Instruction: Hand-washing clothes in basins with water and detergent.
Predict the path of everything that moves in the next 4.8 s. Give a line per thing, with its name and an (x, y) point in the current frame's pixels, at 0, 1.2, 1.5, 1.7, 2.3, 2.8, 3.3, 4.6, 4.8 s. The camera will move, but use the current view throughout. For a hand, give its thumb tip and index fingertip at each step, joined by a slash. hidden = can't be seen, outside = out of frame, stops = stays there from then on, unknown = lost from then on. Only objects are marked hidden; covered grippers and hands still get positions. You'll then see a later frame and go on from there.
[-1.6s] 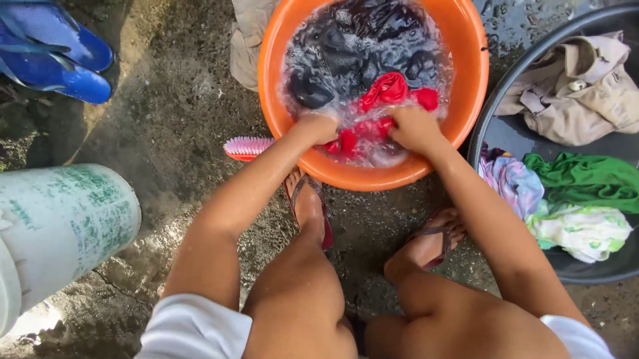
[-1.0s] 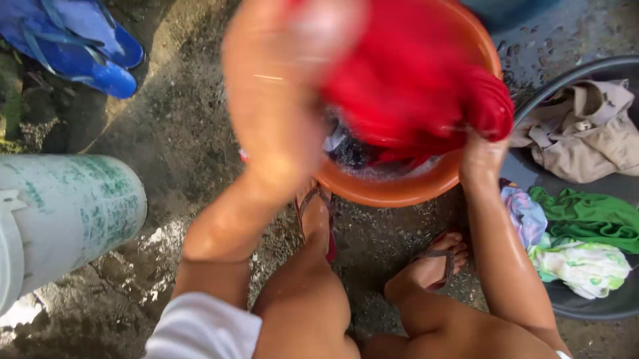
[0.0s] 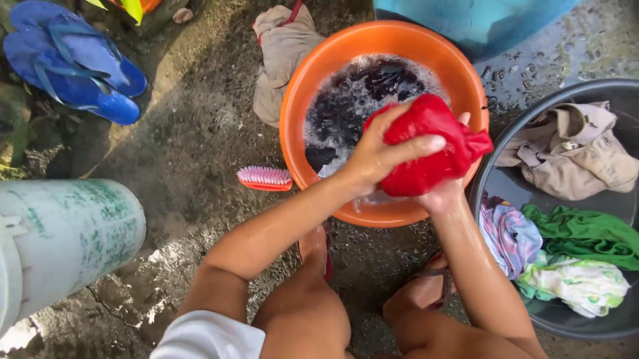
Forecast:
red garment: (424, 145) (409, 163) (378, 184) (381, 174) (447, 130) (528, 144) (602, 229) (552, 185) (552, 185)
dark gray garment: (334, 125) (334, 125) (334, 125) (334, 125) (334, 125) (334, 125) (334, 125) (397, 117) (383, 132)
left hand: (439, 142)/(439, 107) (437, 183)/(436, 189) (423, 198)/(421, 189) (422, 173)/(418, 165) (349, 85)/(375, 104) (386, 133)/(381, 95) (446, 200)/(464, 163) (352, 151)/(352, 129) (346, 163)/(355, 148)
right hand: (475, 121)/(427, 110) (366, 228)/(348, 209) (367, 224)/(366, 211) (374, 217)/(373, 203) (483, 141)/(436, 124) (480, 189)/(476, 143) (513, 245)/(518, 208) (392, 152)/(396, 105) (391, 161)/(391, 135)

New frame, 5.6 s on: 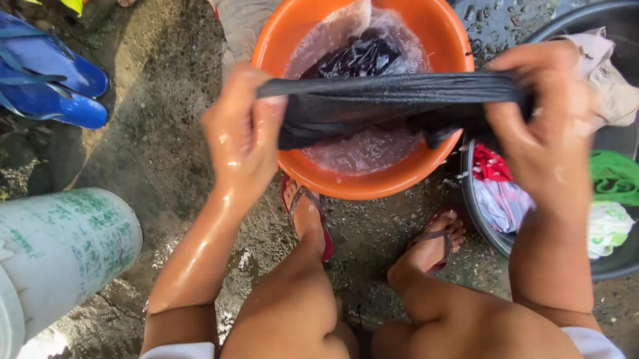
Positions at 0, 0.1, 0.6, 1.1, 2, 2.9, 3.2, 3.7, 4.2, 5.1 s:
dark gray garment: (389, 102) (379, 111) (351, 121) (354, 146) (354, 127) (396, 86) (397, 95) (404, 132) (393, 144) (392, 125)
left hand: (293, 94)/(287, 95) (332, 99)/(316, 97) (317, 135)/(314, 133) (335, 147)/(326, 137) (331, 160)/(332, 141) (299, 108)/(308, 79) (324, 97)/(370, 75) (429, 137)/(416, 106) (379, 92)/(390, 112) (361, 74)/(378, 91)
right hand: (503, 104)/(509, 83) (441, 104)/(453, 86) (375, 146)/(381, 129) (365, 170)/(375, 151) (373, 159)/(377, 151) (484, 90)/(466, 71) (445, 103)/(413, 80) (440, 87)/(397, 83) (395, 161)/(398, 151) (431, 148)/(442, 106)

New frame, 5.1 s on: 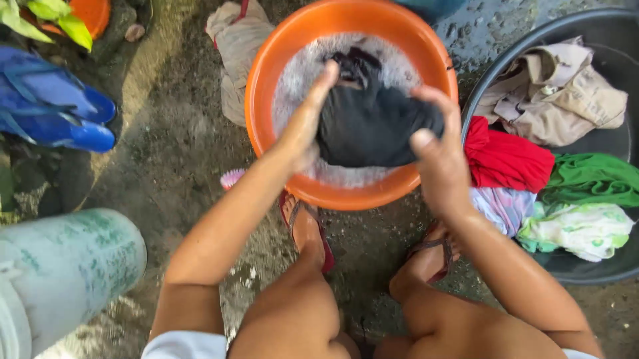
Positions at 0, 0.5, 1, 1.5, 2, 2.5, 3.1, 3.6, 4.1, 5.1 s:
dark gray garment: (377, 125) (376, 130) (491, 149) (613, 131) stops
black garment: (354, 68) (354, 68) (354, 68) (354, 68) (354, 68) (355, 92) (363, 75) (381, 52) (354, 78) (394, 46)
left hand: (337, 74)/(358, 91) (368, 100)/(380, 105) (528, 135)/(516, 124) (577, 169)/(565, 150) (340, 88)/(323, 49) (324, 109)/(326, 90) (294, 41)/(284, 48) outside (339, 115)/(336, 88) (326, 57)/(303, 13)
right hand: (405, 143)/(413, 101) (447, 151)/(454, 107) (611, 173)/(587, 148) outside (403, 110)/(398, 76) (382, 123)/(390, 113) (469, 69)/(462, 73) (514, 7)/outside (378, 115)/(383, 99) (444, 62)/(429, 45)

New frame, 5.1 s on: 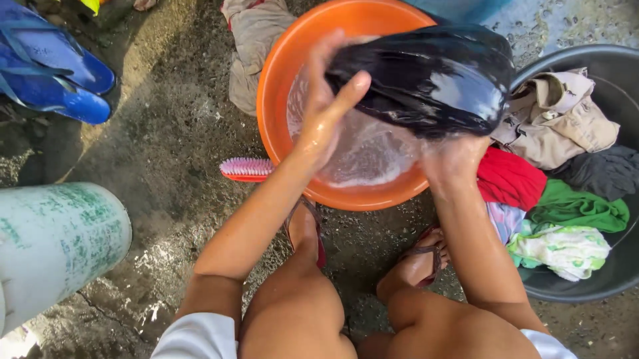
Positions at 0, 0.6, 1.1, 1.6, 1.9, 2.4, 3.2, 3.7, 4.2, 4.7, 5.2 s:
black garment: (424, 80) (407, 125) (394, 138) (379, 174) (375, 183) (393, 159) (482, 209) (541, 206) (602, 184) stops
left hand: (369, 85)/(347, 40) (419, 135)/(408, 93) (364, 96)/(385, 105) (407, 167)/(391, 174) (406, 174)/(387, 172) (399, 116)/(395, 121) (527, 199)/(527, 186) (584, 210)/(580, 187) (506, 214)/(518, 204) (300, 98)/(278, 72) (284, 131)/(273, 121)
right hand: (469, 101)/(456, 82) (451, 123)/(383, 110) (392, 146)/(394, 133) (347, 221)/(336, 211) (351, 222)/(343, 211) (444, 173)/(442, 135) (561, 242)/(544, 212) outside (578, 207)/outside (452, 202)/(444, 197) (429, 175)/(437, 168)

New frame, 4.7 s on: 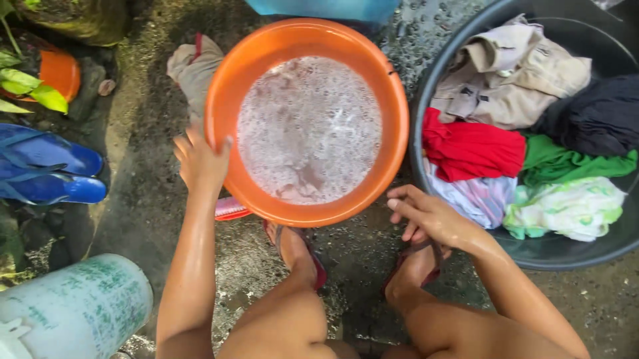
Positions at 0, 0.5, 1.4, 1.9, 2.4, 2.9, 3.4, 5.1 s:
orange plastic basin: (307, 122) (294, 136) (251, 121) (281, 117) (304, 135) (306, 152) (301, 147) (301, 147)
large blue water container: (321, 9) (321, 9) (321, 9) (321, 9) (321, 9) outside outside (342, 2)
left hand: (231, 141)/(203, 125) (216, 179)/(204, 173) (242, 226)/(225, 218) (189, 215)/(170, 218) (225, 173)/(208, 163) (226, 168)/(199, 155) outside unknown
right hand: (401, 199)/(397, 194) (381, 174)/(392, 163) (294, 178)/(290, 168) (313, 169)/(308, 158) unknown

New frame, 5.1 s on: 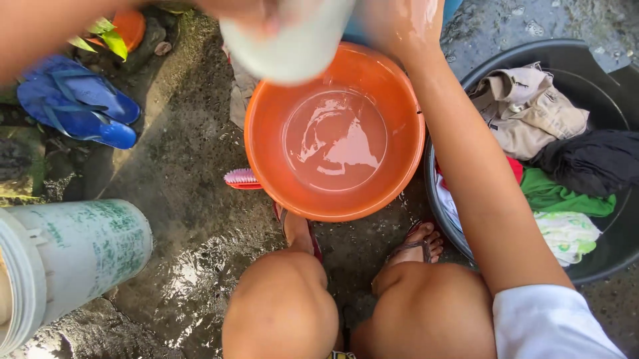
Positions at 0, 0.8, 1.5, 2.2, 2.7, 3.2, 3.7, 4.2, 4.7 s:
orange plastic basin: (334, 132) (338, 125) (319, 119) (340, 126) stops
large blue water container: (399, 20) outside outside outside outside outside (377, 0) (349, 15) (337, 54)
white plastic jug scoop: hidden (253, 160) outside outside outside outside outside stops
right hand: (363, 8)/(379, 3) (318, 132)/(318, 118) (336, 148)/(329, 139) (472, 28)/(467, 26) outside outside/(434, 15) (422, 99)/(438, 80) (401, 117)/(401, 112) (389, 126)/(394, 117)

